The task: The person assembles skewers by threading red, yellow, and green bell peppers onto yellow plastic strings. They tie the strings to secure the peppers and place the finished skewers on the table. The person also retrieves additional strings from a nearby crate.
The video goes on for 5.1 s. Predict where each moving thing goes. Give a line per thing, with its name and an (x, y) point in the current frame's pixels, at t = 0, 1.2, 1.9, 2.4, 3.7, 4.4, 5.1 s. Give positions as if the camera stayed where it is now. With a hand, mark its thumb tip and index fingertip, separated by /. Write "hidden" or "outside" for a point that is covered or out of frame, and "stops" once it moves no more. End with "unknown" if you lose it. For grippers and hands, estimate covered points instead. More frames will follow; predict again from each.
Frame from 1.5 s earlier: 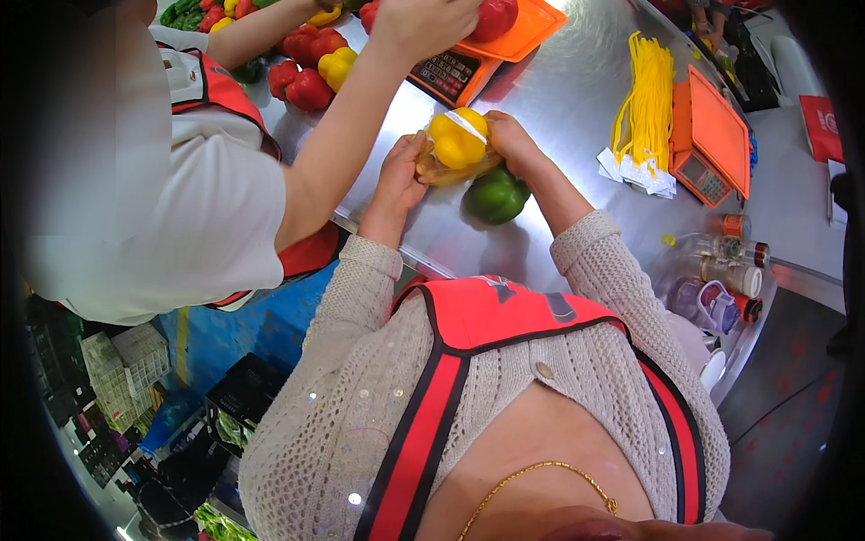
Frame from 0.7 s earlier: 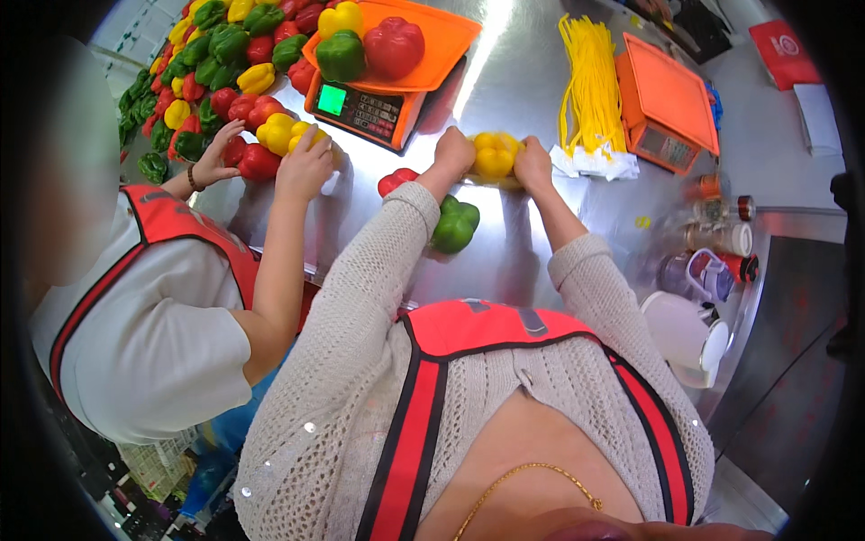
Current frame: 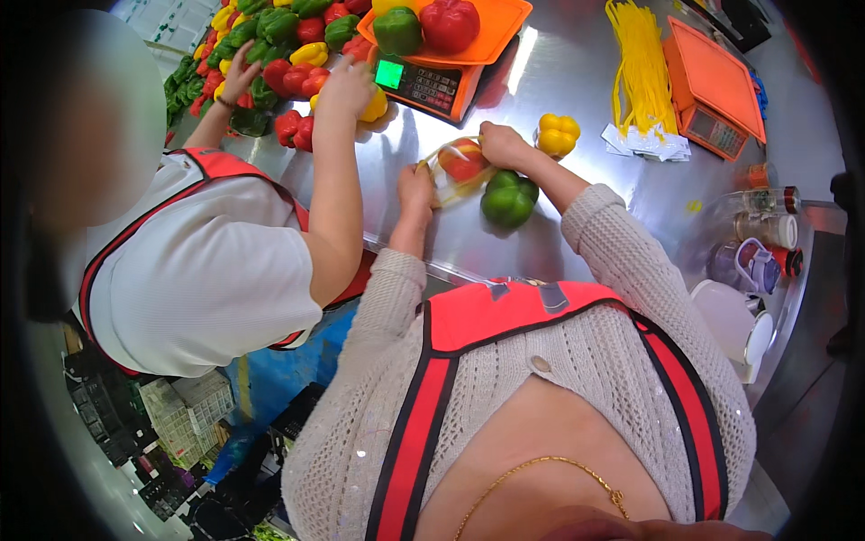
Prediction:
yellow bell pepper: (557, 134) (538, 163) (512, 213) (507, 213) (516, 194) (655, 198) (570, 247)
red bell pepper: (461, 160) (539, 136) (521, 176) (518, 176) (544, 175) (632, 233) (543, 243)
green bell pepper: (508, 199) (508, 199) (508, 199) hidden (500, 202) (666, 114) (600, 197)
yellow mesh net bag with label: (456, 170) (541, 144) (526, 188) (517, 200) (524, 188) (660, 139) (583, 215)
left hand: (424, 160)/(427, 161) (525, 127)/(518, 129) (509, 154)/(507, 162) (484, 180)/(490, 186) (487, 171)/(490, 181) (650, 57)/(648, 63) (598, 169)/(586, 158)
right hand: (483, 138)/(485, 134) (567, 127)/(563, 130) (556, 150)/(550, 160) (537, 176)/(532, 182) (538, 167)/(526, 162) (703, 50)/(692, 54) (650, 152)/(671, 151)

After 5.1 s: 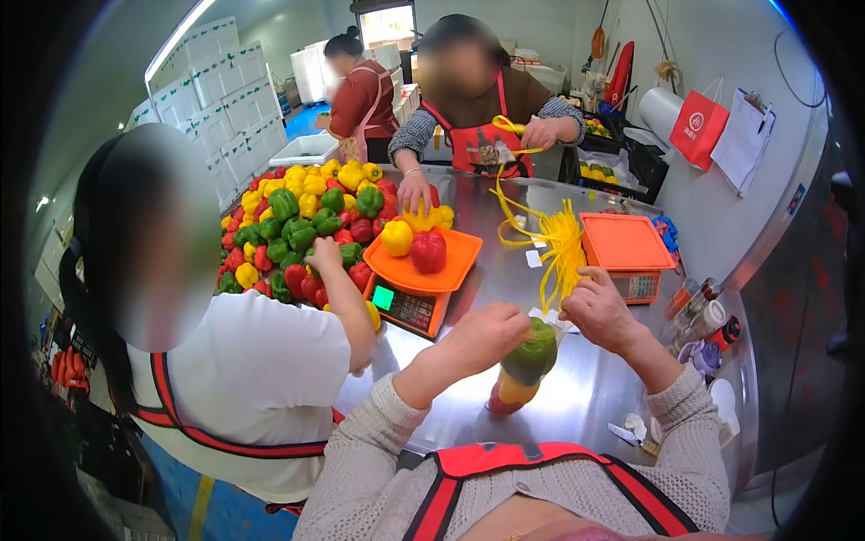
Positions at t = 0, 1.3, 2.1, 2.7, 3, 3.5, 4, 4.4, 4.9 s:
yellow bell pepper: (518, 387) (507, 393) (498, 412) (512, 412) (508, 419) (516, 412) (523, 406) (529, 400) (531, 397)
red bell pepper: (504, 403) (477, 406) (468, 421) (480, 416) hidden hidden hidden hidden (527, 408)
green bell pepper: (530, 352) (552, 361) (534, 374) (555, 377) (551, 382) (536, 370) (534, 390) (538, 383) (539, 371)
yellow mesh net bag with label: (523, 368) (528, 378) (521, 388) (540, 390) (540, 392) (539, 372) (544, 376) (536, 385) (537, 379)
left hand: (527, 337)/(518, 332) (524, 316)/(521, 293) (526, 406)/(523, 358) (532, 413)/(560, 355) (535, 420)/(549, 364) (538, 401)/(540, 327) (551, 380)/(561, 349) (547, 369)/(553, 352) (542, 354)/(541, 350)
right hand: (558, 317)/(569, 310) (587, 297)/(576, 314) (580, 316)/(572, 330) (622, 292)/(610, 327) (609, 299)/(597, 329) (568, 323)/(555, 347) (532, 356)/(542, 351) (548, 337)/(549, 345) (576, 331)/(569, 334)

